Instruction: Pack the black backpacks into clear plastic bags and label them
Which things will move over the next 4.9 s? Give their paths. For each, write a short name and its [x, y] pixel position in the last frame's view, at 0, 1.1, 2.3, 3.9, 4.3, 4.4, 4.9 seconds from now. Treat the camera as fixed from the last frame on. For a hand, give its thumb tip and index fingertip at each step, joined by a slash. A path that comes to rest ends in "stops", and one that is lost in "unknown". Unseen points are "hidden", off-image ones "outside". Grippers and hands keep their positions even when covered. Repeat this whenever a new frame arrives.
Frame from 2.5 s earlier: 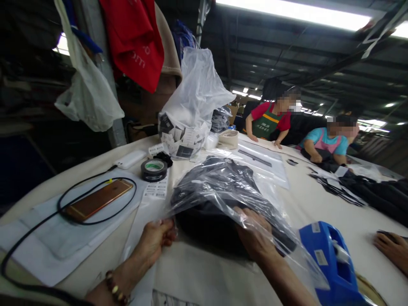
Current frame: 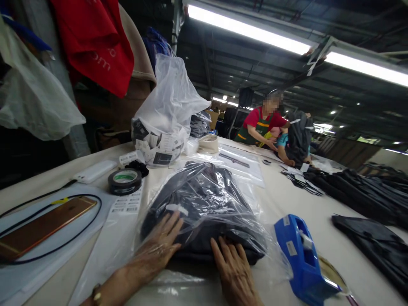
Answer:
black backpack: [204, 212] [206, 217] [206, 217] [206, 217] [206, 217] [206, 217] [213, 220]
clear plastic bag: [204, 219] [202, 226] [205, 238] hidden [203, 238] [203, 237] [208, 222]
left hand: [173, 243]/[184, 221] [145, 250]/[147, 224] [89, 275]/[94, 279] unknown
right hand: [226, 261]/[211, 241] [247, 265]/[249, 242] unknown

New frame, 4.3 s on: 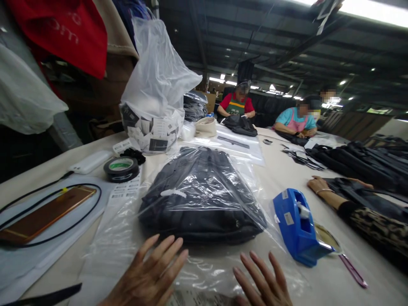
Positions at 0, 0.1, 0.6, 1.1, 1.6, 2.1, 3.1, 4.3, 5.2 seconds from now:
black backpack: [201, 196] [201, 196] [207, 196] [208, 196] [210, 196] [207, 195] [203, 193] [199, 192] [191, 191]
clear plastic bag: [200, 214] [200, 213] [205, 200] [205, 199] [204, 199] [202, 198] [199, 194] [199, 194] [194, 195]
left hand: [168, 282]/[181, 257] [175, 266]/[189, 253] [172, 246]/[178, 252] [178, 239]/[170, 245] [219, 259]/[230, 250] [209, 247]/[225, 242] [213, 250]/[228, 239] [212, 252]/[228, 240] [214, 256]/[227, 239]
right hand: [243, 285]/[231, 271] [245, 277]/[231, 263] [250, 250]/[243, 252] [246, 242]/[245, 247] [245, 239]/[245, 246] [279, 246]/[278, 252] [316, 228]/[316, 239] [275, 279]/[286, 297] [248, 224]/[256, 223]

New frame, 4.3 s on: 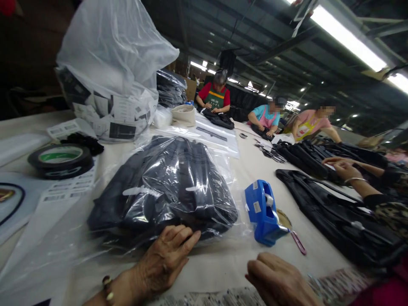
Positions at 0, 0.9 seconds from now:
right hand: [243, 270]/[252, 285] [221, 217]/[229, 215]

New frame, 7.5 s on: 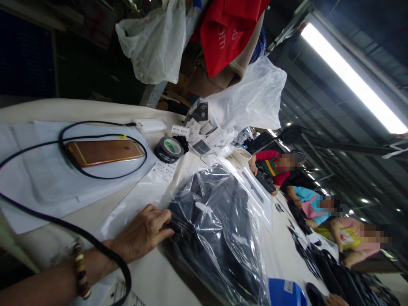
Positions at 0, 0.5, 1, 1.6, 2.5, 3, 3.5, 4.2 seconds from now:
black backpack: [215, 229] [214, 232] [212, 223] [209, 223] [207, 220] [209, 220] [208, 220] [215, 221]
clear plastic bag: [218, 229] [217, 232] [214, 223] [211, 222] [210, 219] [211, 219] [210, 220] [217, 220]
left hand: [169, 233]/[166, 230] [170, 230]/[164, 230] [172, 231]/[165, 229] [171, 228]/[167, 225] [166, 231]/[166, 229] [169, 233]/[168, 228] [171, 233]/[173, 225] [165, 232]/[164, 230]

